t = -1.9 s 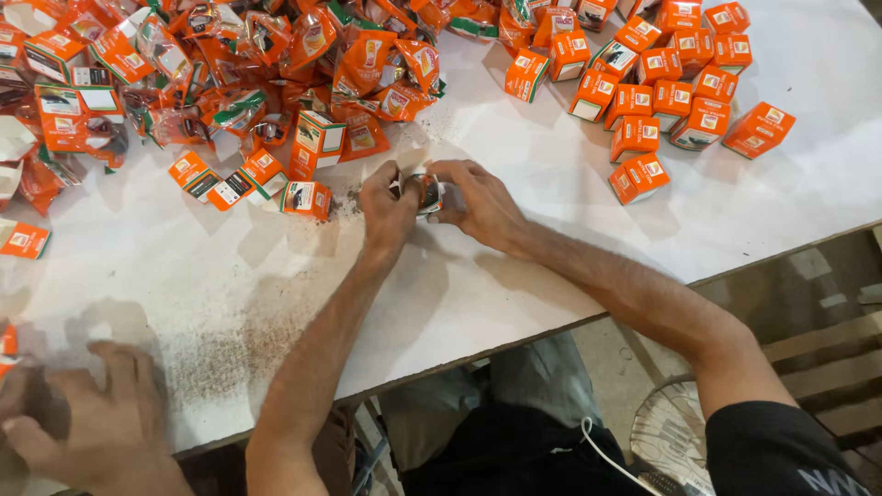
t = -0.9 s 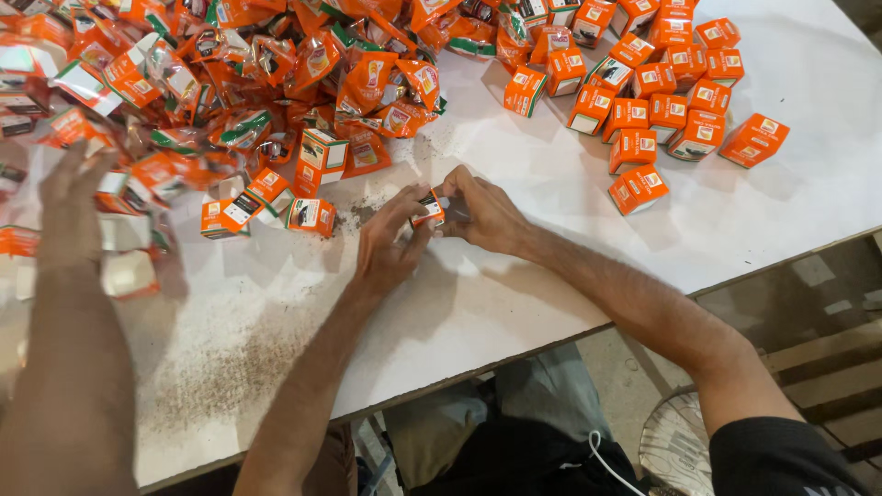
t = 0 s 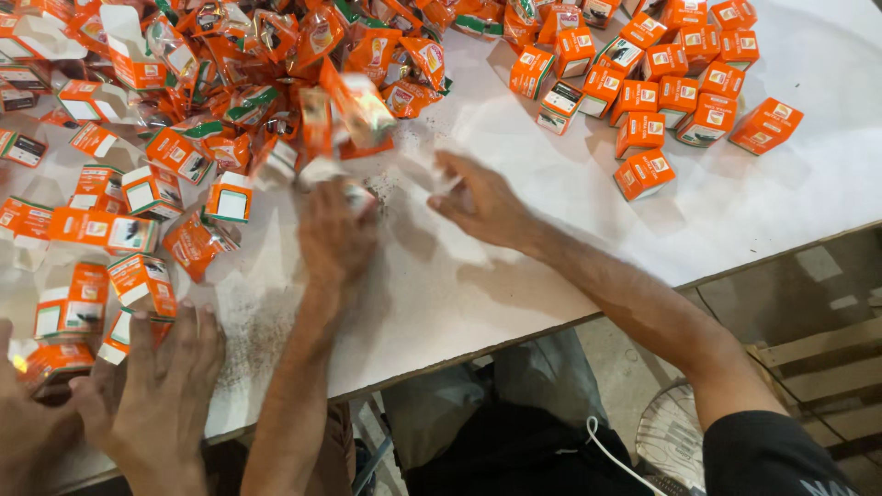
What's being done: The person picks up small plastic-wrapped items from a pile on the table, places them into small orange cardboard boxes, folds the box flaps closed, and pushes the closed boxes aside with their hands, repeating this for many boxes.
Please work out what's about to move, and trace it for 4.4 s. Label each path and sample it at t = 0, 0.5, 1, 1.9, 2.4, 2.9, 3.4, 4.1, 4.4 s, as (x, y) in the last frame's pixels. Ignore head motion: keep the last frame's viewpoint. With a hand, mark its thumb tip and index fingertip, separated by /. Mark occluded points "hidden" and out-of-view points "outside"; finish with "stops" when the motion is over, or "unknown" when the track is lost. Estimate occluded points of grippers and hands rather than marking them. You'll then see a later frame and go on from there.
small orange cardboard box: (351, 197) (426, 164) (429, 172) (456, 186) (432, 189) (430, 188) (440, 188) (489, 152) hidden
small orange cardboard box: (358, 107) (444, 118) (444, 118) (444, 118) (444, 118) (444, 118) (444, 118) (442, 112) (487, 48)
orange plastic-wrapped item: (369, 58) (361, 62) (376, 152) (451, 179) (427, 187) hidden hidden hidden hidden
left hand: (374, 203)/(348, 181) (378, 148)/(371, 97) (402, 185)/(395, 176) (449, 181)/(440, 157) (426, 176)/(427, 160) (430, 182)/(424, 177) (437, 200)/(430, 186) (410, 215)/(412, 191) (400, 159)/(385, 118)
right hand: (433, 204)/(440, 154) (434, 196)/(435, 139) (439, 205)/(435, 157) (453, 213)/(452, 152) (445, 220)/(434, 170) (443, 214)/(441, 179) (442, 214)/(458, 177) (489, 157)/(499, 117) (474, 134)/(518, 36)

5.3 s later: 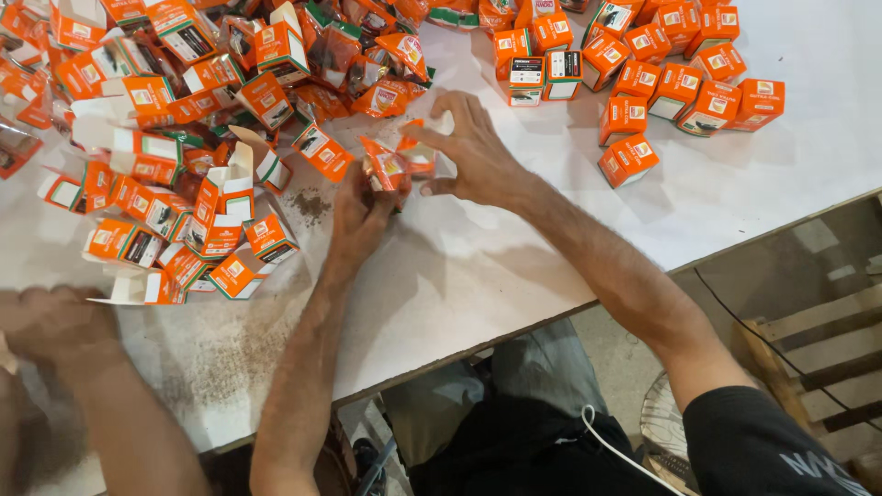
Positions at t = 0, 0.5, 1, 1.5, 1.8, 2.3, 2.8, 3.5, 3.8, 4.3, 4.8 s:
small orange cardboard box: (416, 149) (419, 165) (413, 186) (415, 191) (415, 193) (401, 198) (407, 200) (416, 185) (492, 98) (501, 94) (501, 94)
small orange cardboard box: (322, 152) (322, 152) (322, 152) (322, 152) (322, 152) (322, 152) (322, 152) (322, 152) (478, 187) (433, 137) (421, 164)
small orange cardboard box: hidden hidden hidden hidden hidden hidden hidden hidden (340, 174) (391, 319) (391, 319)
orange plastic-wrapped item: (384, 165) (353, 183) (402, 192) (409, 194) (409, 193) hidden hidden hidden hidden hidden hidden
orange plastic-wrapped item: (387, 98) (387, 98) (387, 98) (387, 98) (387, 98) (387, 98) (387, 98) (387, 98) (387, 98) (403, 95) (369, 157)
left hand: (394, 182)/(388, 169) (369, 199)/(351, 169) (406, 206)/(395, 175) (399, 194)/(395, 177) (396, 189)/(397, 189) (381, 188)/(385, 191) (406, 221)/(407, 197) (382, 223)/(388, 199) (332, 197)/(337, 164) (409, 103)/(398, 77) (390, 171)/(362, 156)
right hand: (426, 194)/(405, 128) (419, 204)/(417, 135) (409, 216)/(405, 174) (411, 231)/(411, 187) (408, 230)/(419, 168) (415, 226)/(402, 194) (415, 226)/(434, 189) (433, 213)/(411, 168) (471, 147)/(475, 86) (429, 171)/(437, 124) (430, 203)/(430, 158)

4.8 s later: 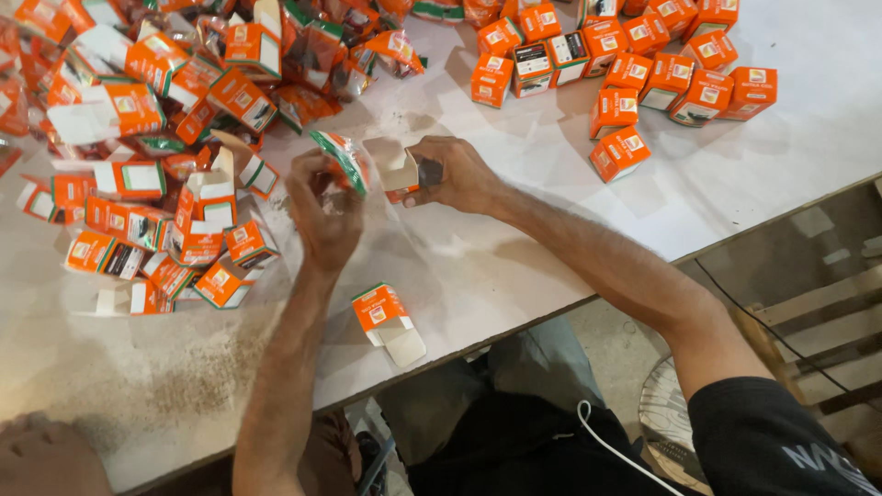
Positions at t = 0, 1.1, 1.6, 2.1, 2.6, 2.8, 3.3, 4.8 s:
small orange cardboard box: (395, 169) (374, 203) (379, 205) (376, 208) (380, 206) (409, 148) (504, 82) (504, 82)
small orange cardboard box: (383, 317) (383, 317) (383, 317) (383, 317) (383, 317) (383, 317) (370, 199) (400, 187)
orange plastic-wrapped item: (340, 163) (373, 194) hidden hidden hidden hidden hidden hidden
left hand: (362, 177)/(332, 164) (372, 198)/(377, 182) (370, 189)/(371, 191) (373, 229)/(371, 209) (382, 243)/(380, 218) (379, 299)/(380, 235) (355, 220)/(361, 213) (380, 206)/(378, 183)
right hand: (409, 207)/(409, 161) (385, 235)/(389, 173) (391, 230)/(380, 194) (386, 230)/(397, 190) (383, 235)/(374, 182) (409, 169)/(404, 123) (424, 163)/(419, 95) (396, 227)/(383, 186)

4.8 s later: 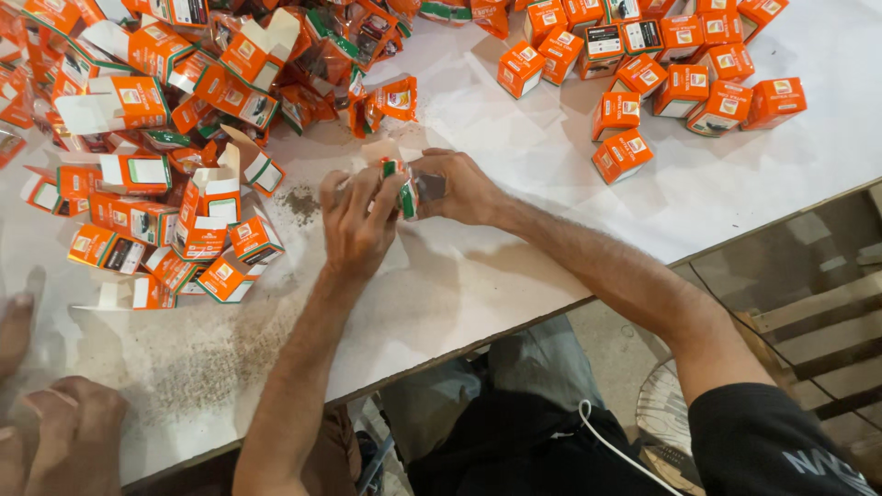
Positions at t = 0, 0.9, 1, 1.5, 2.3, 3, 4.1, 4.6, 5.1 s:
small orange cardboard box: (411, 182) (396, 204) (396, 207) (391, 212) (408, 204) (460, 132) (484, 80) stops
small orange cardboard box: hidden (293, 157) (293, 157) (293, 157) (293, 157) (274, 208) (412, 173) (396, 193) (391, 199)
orange plastic-wrapped item: (390, 103) (390, 103) (390, 103) (390, 103) (390, 103) (390, 103) (345, 153) (393, 190) (393, 183)
left hand: (397, 196)/(399, 171) (386, 190)/(388, 185) (387, 189)/(388, 182) (382, 189)/(388, 187) (401, 216)/(398, 206) (300, 215)/(290, 179) (357, 167)/(344, 153) (399, 195)/(382, 173) (405, 198)/(396, 178)
right hand: (413, 218)/(400, 176) (407, 236)/(407, 167) (410, 236)/(406, 179) (405, 231)/(392, 198) (408, 230)/(428, 187) (437, 181)/(442, 118) (420, 199)/(415, 151) (405, 214)/(395, 181) (401, 222)/(392, 177)

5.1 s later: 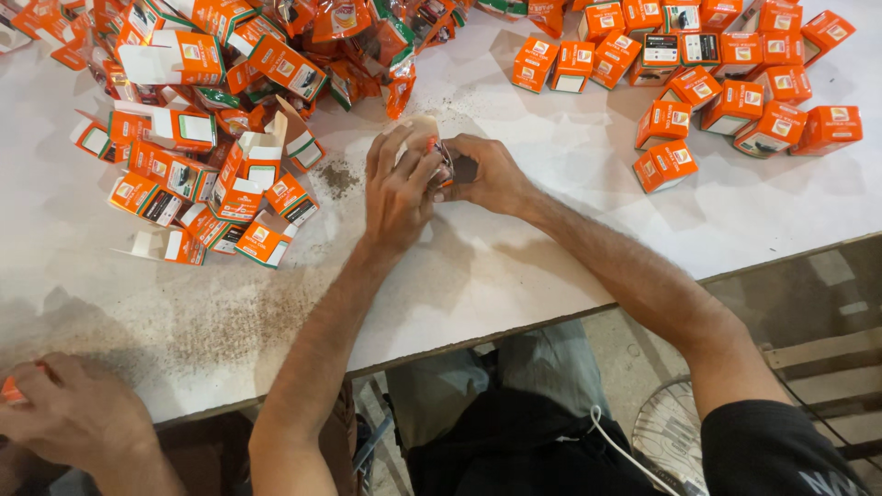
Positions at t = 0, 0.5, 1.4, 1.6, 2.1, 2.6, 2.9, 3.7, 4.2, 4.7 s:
small orange cardboard box: (437, 168) (436, 162) (435, 165) (438, 170) (440, 163) (442, 164) (489, 117) (557, 77) stops
small orange cardboard box: (302, 147) (302, 147) (302, 147) (302, 147) (302, 147) (302, 147) (300, 142) (461, 141) (475, 108) (475, 120)
small orange cardboard box: hidden hidden hidden hidden hidden hidden hidden (375, 194) (428, 181) (372, 183)
orange plastic-wrapped item: (398, 92) (398, 92) (398, 92) (398, 92) (398, 92) (398, 92) (398, 92) (398, 92) (431, 91) (449, 193)
left hand: (445, 175)/(439, 153) (428, 177)/(438, 152) (423, 164)/(433, 155) (424, 150)/(429, 155) (443, 178)/(443, 151) (446, 184)/(440, 175) (343, 147)/(317, 112) (466, 134)/(460, 136) (432, 133)/(445, 95) (451, 200)/(463, 164)
right hand: (437, 198)/(433, 153) (434, 201)/(432, 152) (450, 195)/(440, 154) (453, 195)/(441, 156) (445, 184)/(462, 144) (446, 191)/(454, 145) (485, 156)/(486, 105) (464, 180)/(468, 111) (477, 145)/(493, 90) (473, 161)/(484, 115)

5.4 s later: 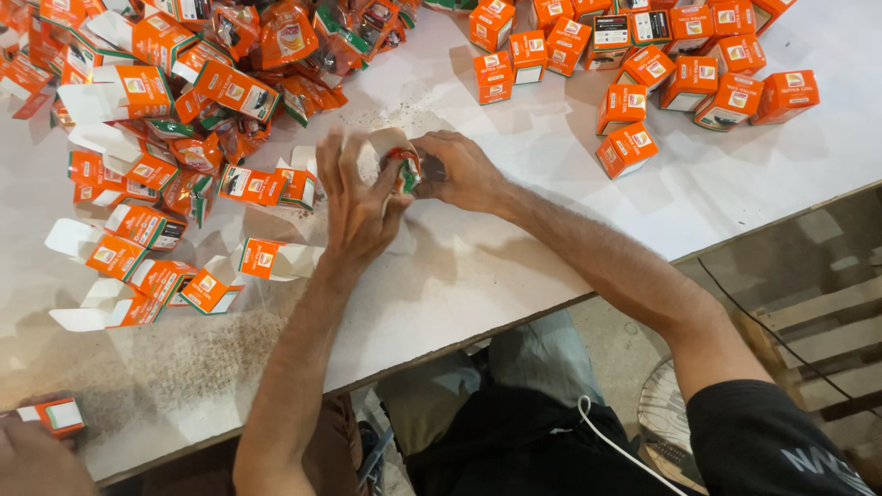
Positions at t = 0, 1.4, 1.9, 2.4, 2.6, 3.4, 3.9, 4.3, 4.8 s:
small orange cardboard box: (407, 165) (395, 189) (396, 186) hidden hidden hidden hidden hidden hidden
small orange cardboard box: (295, 186) (295, 186) (295, 186) (295, 186) (295, 186) (393, 147) (395, 160) (390, 152) (395, 166)
orange plastic-wrapped item: (313, 95) (313, 95) (313, 95) (313, 95) (313, 95) (324, 158) (390, 158) (394, 158) (388, 166)
left hand: (413, 193)/(398, 158) (403, 210)/(395, 176) (396, 206)/(390, 198) (383, 232)/(374, 201) (361, 173)/(347, 125) (327, 156)/(320, 151) (378, 174)/(367, 151) (397, 176)/(381, 148) (378, 161)/(352, 140)
right hand: (412, 197)/(407, 151) (404, 207)/(411, 172) (401, 210)/(409, 164) (489, 139)/(481, 89) (451, 102)/(423, 55) (383, 177)/(385, 139) (399, 196)/(391, 155) (395, 192)/(390, 148) (397, 202)/(391, 153)

